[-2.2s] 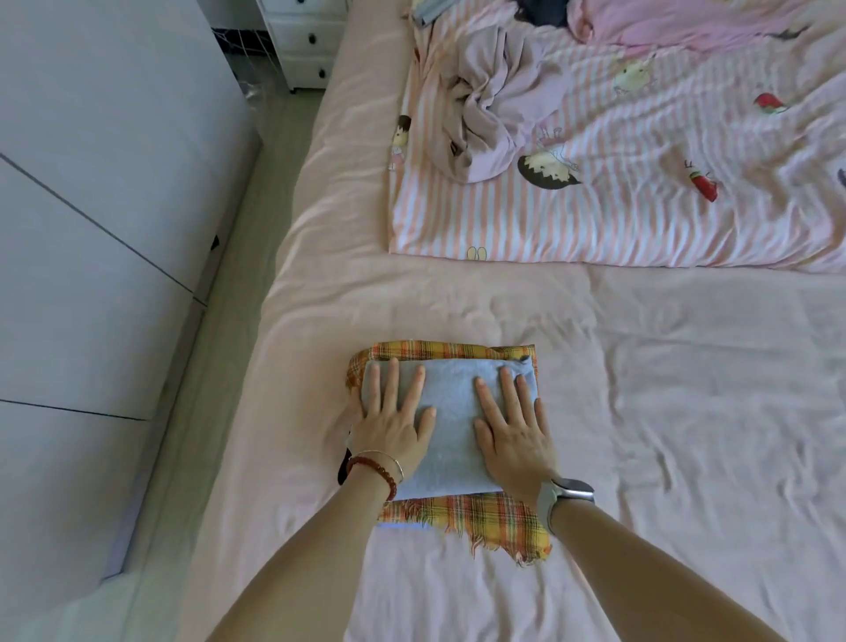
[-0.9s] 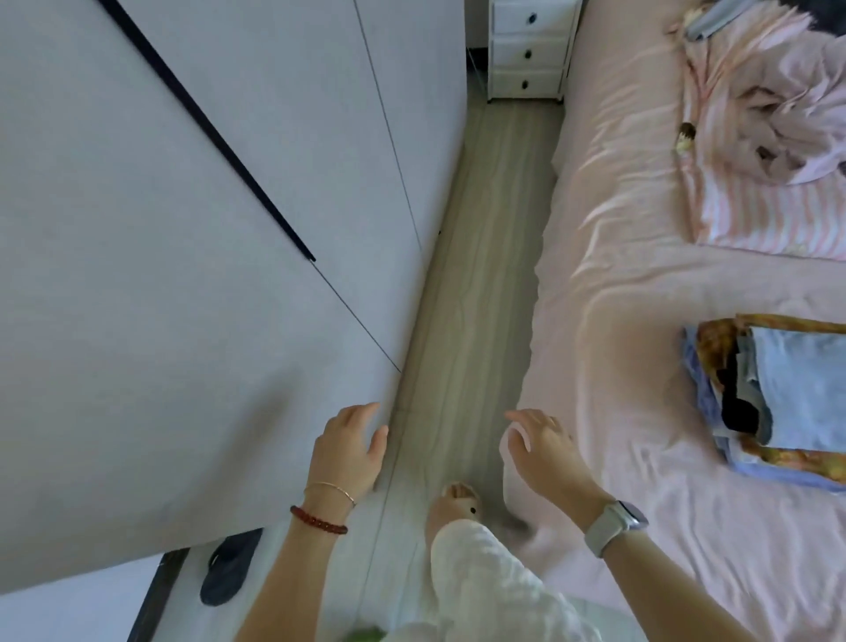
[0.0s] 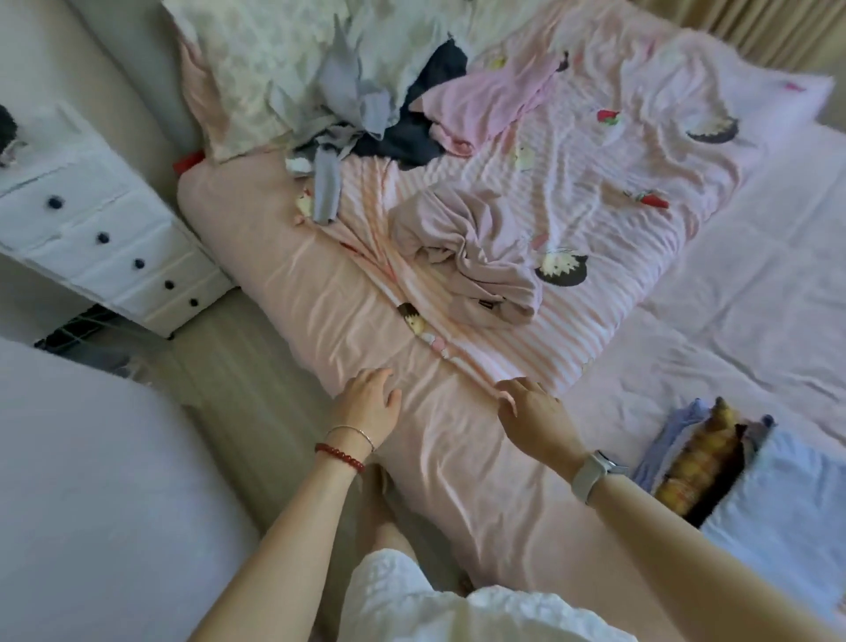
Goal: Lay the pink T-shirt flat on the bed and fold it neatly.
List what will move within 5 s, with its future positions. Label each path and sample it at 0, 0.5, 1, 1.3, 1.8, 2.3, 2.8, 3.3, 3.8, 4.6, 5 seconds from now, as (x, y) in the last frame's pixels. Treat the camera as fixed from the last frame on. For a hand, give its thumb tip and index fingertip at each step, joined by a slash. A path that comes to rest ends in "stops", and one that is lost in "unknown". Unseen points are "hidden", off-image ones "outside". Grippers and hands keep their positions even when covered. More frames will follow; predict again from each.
pale pink printed T-shirt: (469, 249) (469, 249) (452, 247) (500, 232) (520, 256) (498, 228) (481, 268) (464, 250) (404, 198) outside outside
left hand: (394, 387)/(390, 367) (417, 228)/(427, 207) (420, 211)/(415, 212) (456, 151)/(459, 152) (445, 218)/(441, 198) (425, 160)/(429, 158) (383, 253)/(376, 236) (390, 222)/(384, 218) (351, 115)/(362, 107) outside outside
right hand: (503, 395)/(495, 379) (501, 268)/(521, 254) (483, 282)/(475, 282) (567, 207)/(578, 203) (489, 277)/(521, 242) (514, 255)/(515, 261) (443, 198)/(441, 190) (417, 214)/(423, 214) (424, 187)/(425, 172) outside outside

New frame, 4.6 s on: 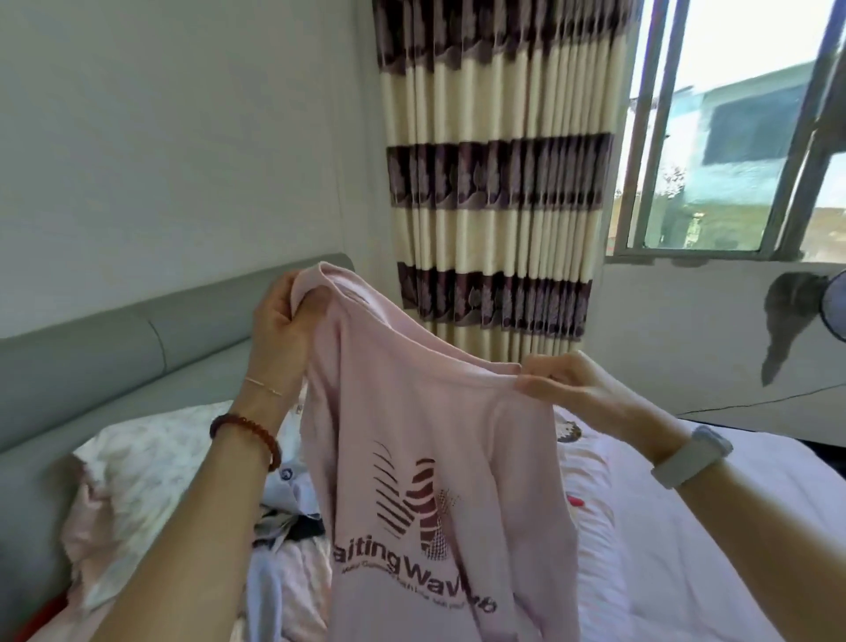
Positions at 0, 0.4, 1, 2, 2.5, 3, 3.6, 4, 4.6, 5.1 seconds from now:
pale pink printed T-shirt: (443, 496) (412, 550) (369, 546) (447, 571) (446, 605) (439, 596) (430, 612) (439, 627) (443, 633) outside
left hand: (320, 288)/(327, 282) (289, 323)/(302, 318) (329, 399)/(300, 416) (405, 531)/(400, 521) unknown
right hand: (504, 381)/(525, 402) (523, 410)/(527, 411) (519, 434)/(531, 434) (505, 566)/(512, 553) outside outside outside outside outside outside

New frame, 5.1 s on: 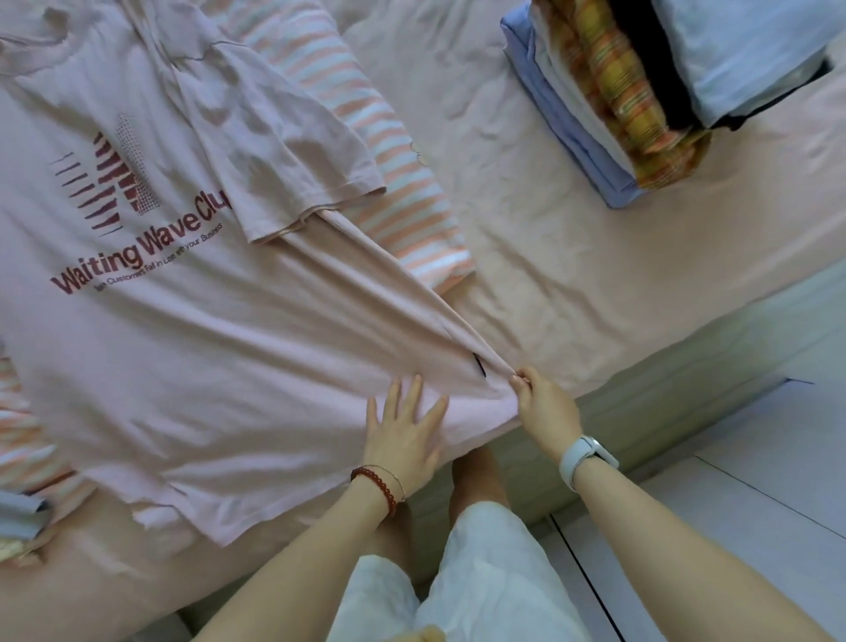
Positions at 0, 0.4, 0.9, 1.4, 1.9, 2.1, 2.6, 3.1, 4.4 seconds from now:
pale pink printed T-shirt: (198, 291) (193, 291) (194, 288) (185, 277) (150, 194) (118, 148) (219, 170) (232, 147) (188, 213)
left hand: (439, 441)/(442, 392) (403, 382)/(409, 357) (392, 312)/(404, 279) (277, 204)/(256, 183) outside outside outside outside outside
right hand: (517, 377)/(514, 386) (483, 393)/(497, 388) (525, 388)/(526, 389) (422, 218)/(422, 213) (400, 27)/(393, 27) outside (394, 33)/(409, 33) outside (305, 80)/(310, 92)

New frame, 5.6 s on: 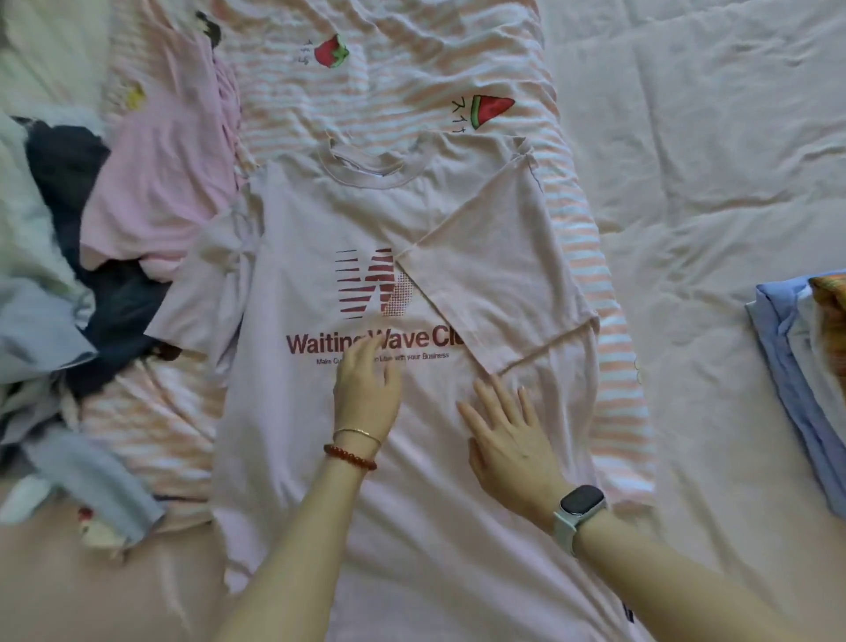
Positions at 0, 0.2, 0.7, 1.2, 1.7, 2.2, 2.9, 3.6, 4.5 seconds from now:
pale pink printed T-shirt: (410, 390) (410, 390) (433, 385) (379, 378) (378, 371) (433, 395) (433, 390) (459, 388) (463, 380)
left hand: (389, 361)/(383, 335) (266, 469)/(261, 451) (173, 321)/(183, 338) (22, 244)/(20, 251) (75, 245)/(72, 233) (215, 346)/(203, 306) (253, 343)/(267, 324) (244, 489)/(238, 467) (205, 626)/outside
right hand: (480, 460)/(471, 416) (418, 507)/(406, 462) (230, 424)/(229, 385) (159, 380)/(152, 333) (229, 308)/(221, 302) (297, 283)/(297, 308) (366, 209)/(367, 203) (304, 493)/(299, 457) (314, 629)/(314, 575)

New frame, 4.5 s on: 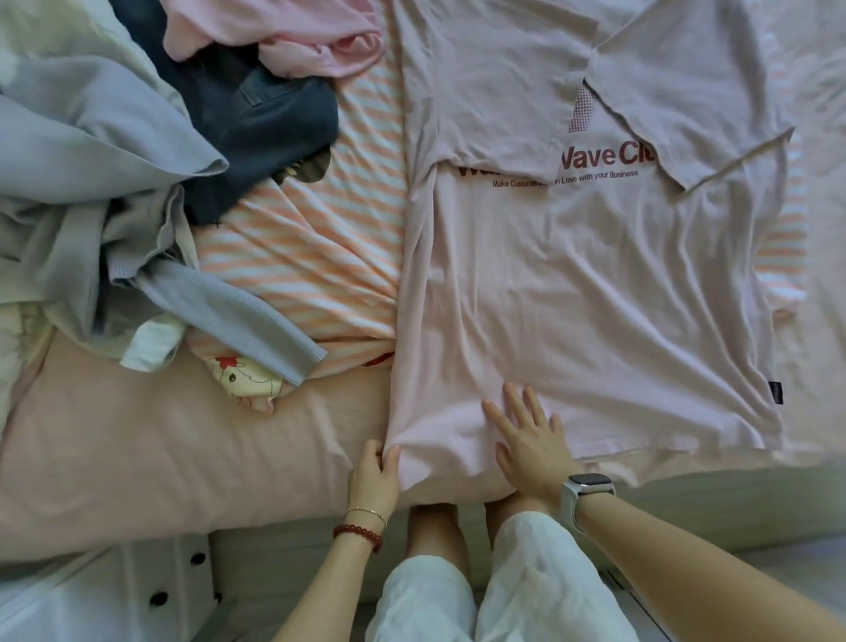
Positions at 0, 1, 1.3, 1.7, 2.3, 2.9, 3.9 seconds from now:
pale pink printed T-shirt: (582, 232) (527, 253) (527, 253) (527, 253) (527, 237) (517, 252) (513, 199)
left hand: (394, 444)/(389, 463) (502, 285)/(491, 246) (539, 130)/(530, 93) (548, 52)/(541, 1) (564, 22)/(550, 21) (575, 10)/outside outside
right hand: (498, 439)/(485, 397) (614, 310)/(592, 287) (706, 116)/(689, 88) (624, 52)/(606, 19) outside (627, 141)/(607, 108) outside

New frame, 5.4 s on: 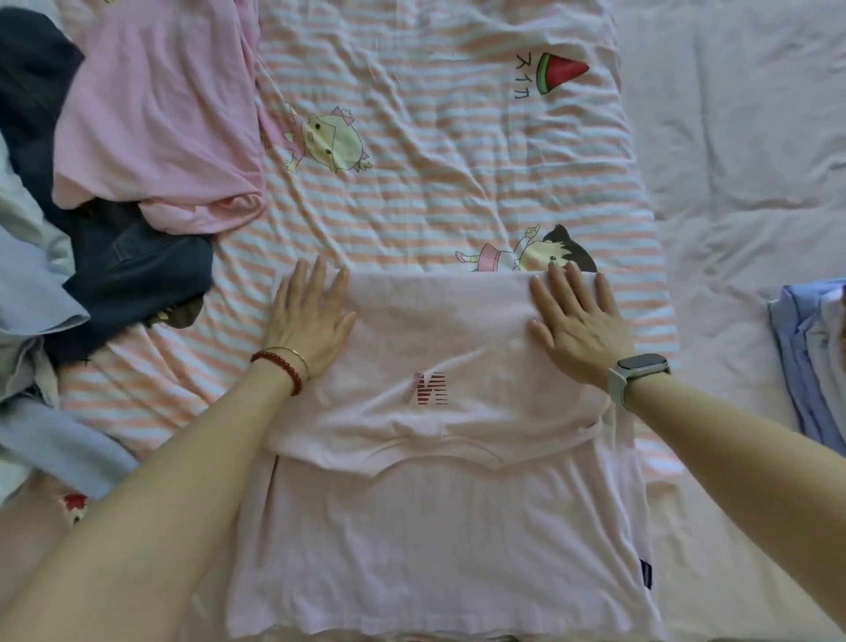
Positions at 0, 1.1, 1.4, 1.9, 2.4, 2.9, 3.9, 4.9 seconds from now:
pale pink printed T-shirt: (443, 450) (458, 295) (444, 375) (451, 392) (445, 403) (450, 409) (461, 262) (444, 276)
left hand: (348, 309)/(338, 262) (211, 39)/(204, 45) (243, 339)/(252, 330) (285, 487)/(294, 480) (285, 343)/(233, 331) (276, 335)/(256, 341) (281, 293)/(278, 298) (500, 344)/(496, 304)
right hand: (534, 317)/(537, 273) (717, 49)/(705, 31) (658, 334)/(646, 332) (611, 485)/(597, 468) (605, 347)/(648, 338) (621, 341)/(632, 330) (617, 287)/(619, 302) (620, 270)/(645, 271)

